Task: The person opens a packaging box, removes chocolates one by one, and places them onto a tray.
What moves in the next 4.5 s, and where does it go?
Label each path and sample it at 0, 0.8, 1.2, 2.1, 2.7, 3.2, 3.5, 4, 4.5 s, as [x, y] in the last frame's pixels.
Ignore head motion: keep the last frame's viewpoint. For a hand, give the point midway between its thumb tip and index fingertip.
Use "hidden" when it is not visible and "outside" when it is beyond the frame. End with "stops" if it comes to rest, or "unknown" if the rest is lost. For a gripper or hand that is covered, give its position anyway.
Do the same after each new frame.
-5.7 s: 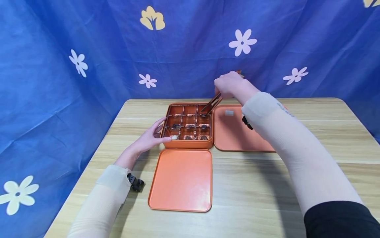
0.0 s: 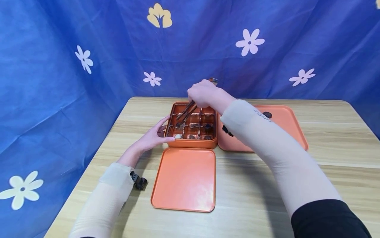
metal tongs: [194, 104] [195, 105] [202, 99] [265, 102] [269, 113] [270, 108] [265, 101] [236, 99] [211, 102]
dark square chocolate: [180, 125] [179, 122] [179, 115] [230, 115] [237, 124] stops
right hand: [186, 102] [185, 103] [191, 97] [254, 104] [257, 115] [259, 110] [253, 102] [225, 98] [203, 101]

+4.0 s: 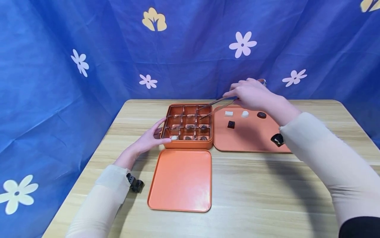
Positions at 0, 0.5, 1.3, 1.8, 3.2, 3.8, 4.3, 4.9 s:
metal tongs: [230, 100] [206, 103] [202, 107] [201, 109] [262, 101] [283, 113] [282, 114] [258, 103]
brown square chocolate: [189, 126] [189, 126] [189, 126] [188, 125] [226, 115] [247, 123] stops
right hand: [220, 99] [198, 102] [194, 105] [193, 107] [250, 103] [270, 113] [269, 115] [248, 105]

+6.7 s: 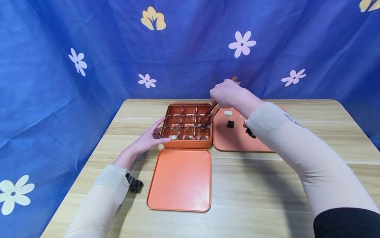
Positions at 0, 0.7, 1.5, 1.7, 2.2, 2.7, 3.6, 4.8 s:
metal tongs: [216, 106] [218, 107] [241, 98] [260, 98] [294, 111] [303, 116] [270, 107] [186, 115]
dark triangular chocolate: [203, 126] [202, 126] [211, 117] [225, 115] [255, 121] [266, 125] stops
right hand: [209, 103] [210, 106] [231, 99] [248, 100] [281, 112] [291, 116] [258, 109] [176, 112]

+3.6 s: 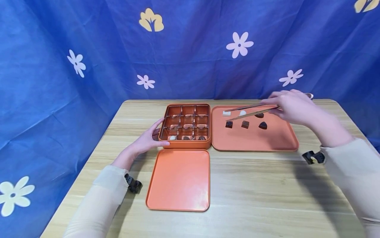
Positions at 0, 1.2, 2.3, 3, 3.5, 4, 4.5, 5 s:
metal tongs: [268, 106] [184, 115] [182, 118] [194, 110] [229, 106] [263, 118] [266, 124] [266, 123]
white oval chocolate: [172, 138] [172, 138] [170, 137] [170, 131] [195, 122] [225, 131] [231, 136] [232, 137]
right hand: [255, 109] [174, 112] [172, 115] [184, 109] [219, 106] [253, 120] [256, 124] [255, 123]

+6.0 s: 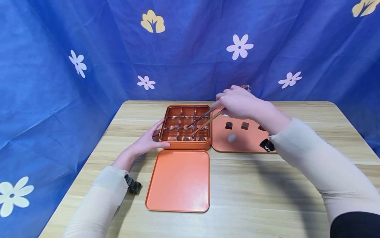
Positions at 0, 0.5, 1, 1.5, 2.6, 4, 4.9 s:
metal tongs: [215, 112] [203, 117] [201, 116] [198, 116] [205, 109] [281, 124] [246, 109]
brown oval chocolate: [186, 139] [186, 139] [186, 139] [186, 138] [184, 129] [247, 137] [248, 137]
right hand: [206, 113] [194, 113] [191, 113] [189, 113] [196, 108] [269, 125] [236, 111]

